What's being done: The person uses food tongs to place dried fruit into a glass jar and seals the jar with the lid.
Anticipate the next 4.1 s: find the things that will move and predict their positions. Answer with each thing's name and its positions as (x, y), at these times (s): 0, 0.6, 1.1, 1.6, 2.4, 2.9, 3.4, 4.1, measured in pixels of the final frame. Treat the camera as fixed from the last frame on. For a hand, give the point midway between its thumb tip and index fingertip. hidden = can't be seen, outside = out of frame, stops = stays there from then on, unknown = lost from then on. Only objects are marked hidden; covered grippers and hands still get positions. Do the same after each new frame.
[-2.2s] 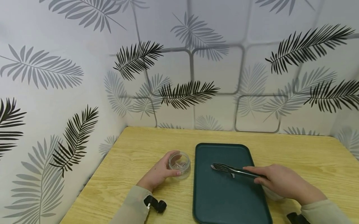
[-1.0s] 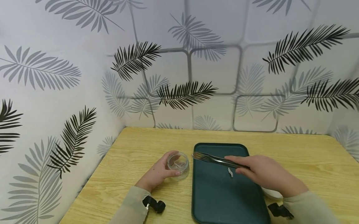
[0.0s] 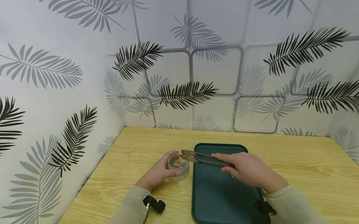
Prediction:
metal food tongs: (212, 161) (229, 167) (249, 175) (257, 177) (259, 172) (251, 168) (233, 158) (209, 160)
right hand: (214, 160) (229, 165) (247, 171) (255, 173) (258, 171) (252, 167) (235, 159) (212, 158)

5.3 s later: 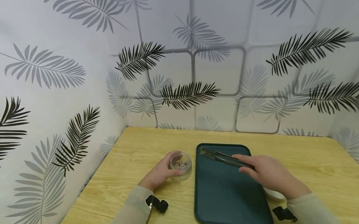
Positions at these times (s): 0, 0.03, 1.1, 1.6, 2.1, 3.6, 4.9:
metal food tongs: (231, 160) (232, 161) (304, 164) (305, 169) (306, 174) stops
white jar lid: (275, 195) (275, 195) (275, 195) (275, 195) (275, 195) (272, 174) (249, 166)
right hand: (231, 160) (233, 160) (293, 162) unknown

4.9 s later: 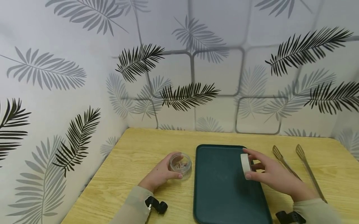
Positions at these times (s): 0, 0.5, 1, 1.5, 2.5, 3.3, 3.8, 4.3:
white jar lid: (246, 166) (207, 165) (191, 163) (188, 165) stops
right hand: (240, 156) (203, 157) (188, 156) (185, 160) stops

